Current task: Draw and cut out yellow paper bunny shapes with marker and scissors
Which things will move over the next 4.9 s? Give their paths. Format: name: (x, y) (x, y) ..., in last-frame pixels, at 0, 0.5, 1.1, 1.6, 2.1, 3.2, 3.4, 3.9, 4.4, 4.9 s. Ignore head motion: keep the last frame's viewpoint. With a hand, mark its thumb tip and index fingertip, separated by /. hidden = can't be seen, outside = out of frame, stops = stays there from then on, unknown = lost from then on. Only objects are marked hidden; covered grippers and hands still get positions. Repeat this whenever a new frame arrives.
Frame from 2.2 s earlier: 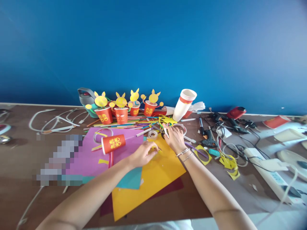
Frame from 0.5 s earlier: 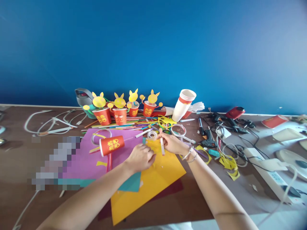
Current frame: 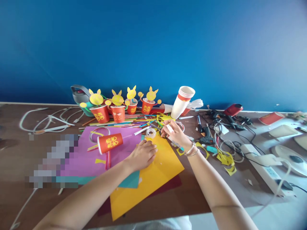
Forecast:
white marker with orange end: (170, 129) (156, 137) (166, 144) (167, 136) (172, 149) (173, 151) (171, 148) (176, 140) (172, 143) (171, 143)
small white tape roll: (151, 133) (150, 132) (160, 142) (161, 133) stops
left hand: (155, 155)/(158, 152) (155, 153)/(156, 152) (154, 151)/(155, 151) (152, 151)/(155, 153) (158, 154)/(159, 147) (158, 156)/(161, 154) (157, 155)/(162, 154) (148, 146)/(153, 145) (149, 152)/(154, 153) (149, 152)/(154, 153)
right hand: (164, 129)/(165, 126) (153, 138)/(151, 133) (163, 149)/(160, 141) (165, 138)/(162, 134) (164, 145)/(162, 146) (163, 146)/(163, 150) (162, 146)/(162, 147) (170, 135)/(168, 140) (161, 141)/(167, 144) (161, 143)/(167, 146)

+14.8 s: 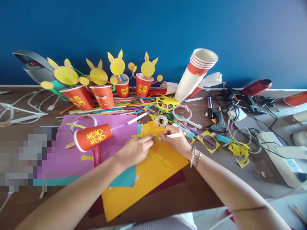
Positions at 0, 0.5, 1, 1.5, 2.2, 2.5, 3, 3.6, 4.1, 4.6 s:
white marker with orange end: (173, 135) (176, 133) (175, 134) (175, 134) (174, 134) (174, 135) (174, 135) (176, 133) (179, 139) (166, 149)
left hand: (145, 145)/(153, 145) (145, 145)/(153, 145) (145, 145)/(153, 145) (145, 145)/(153, 145) (145, 145)/(153, 145) (145, 145)/(153, 145) (145, 145)/(153, 145) (146, 145)/(153, 145) (141, 132)/(148, 127) (128, 126)/(132, 119)
right hand: (161, 135)/(168, 138) (164, 133)/(170, 136) (163, 134)/(170, 137) (163, 135)/(169, 137) (163, 134)/(169, 137) (163, 134)/(169, 137) (161, 134)/(169, 137) (164, 132)/(170, 136) (164, 131)/(162, 131) (157, 143)/(149, 137)

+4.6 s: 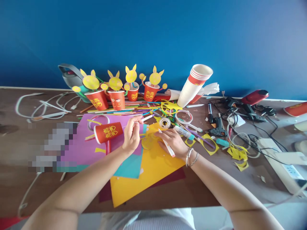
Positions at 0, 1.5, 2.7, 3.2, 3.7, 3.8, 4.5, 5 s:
white marker with orange end: (168, 146) (168, 135) (167, 142) (189, 136) (177, 135) (177, 134) (175, 136) (174, 136)
left hand: (137, 124)/(141, 118) (151, 119)/(154, 119) (154, 118)/(156, 117) (154, 140)/(158, 137) (147, 152)/(156, 147) (148, 152)/(156, 147) stops
right hand: (160, 141)/(153, 135) (170, 133)/(165, 125) (168, 137)/(161, 133) (178, 125)/(175, 127) (166, 133)/(170, 137) (166, 133)/(172, 137) (165, 135)/(172, 138) (164, 135)/(171, 138)

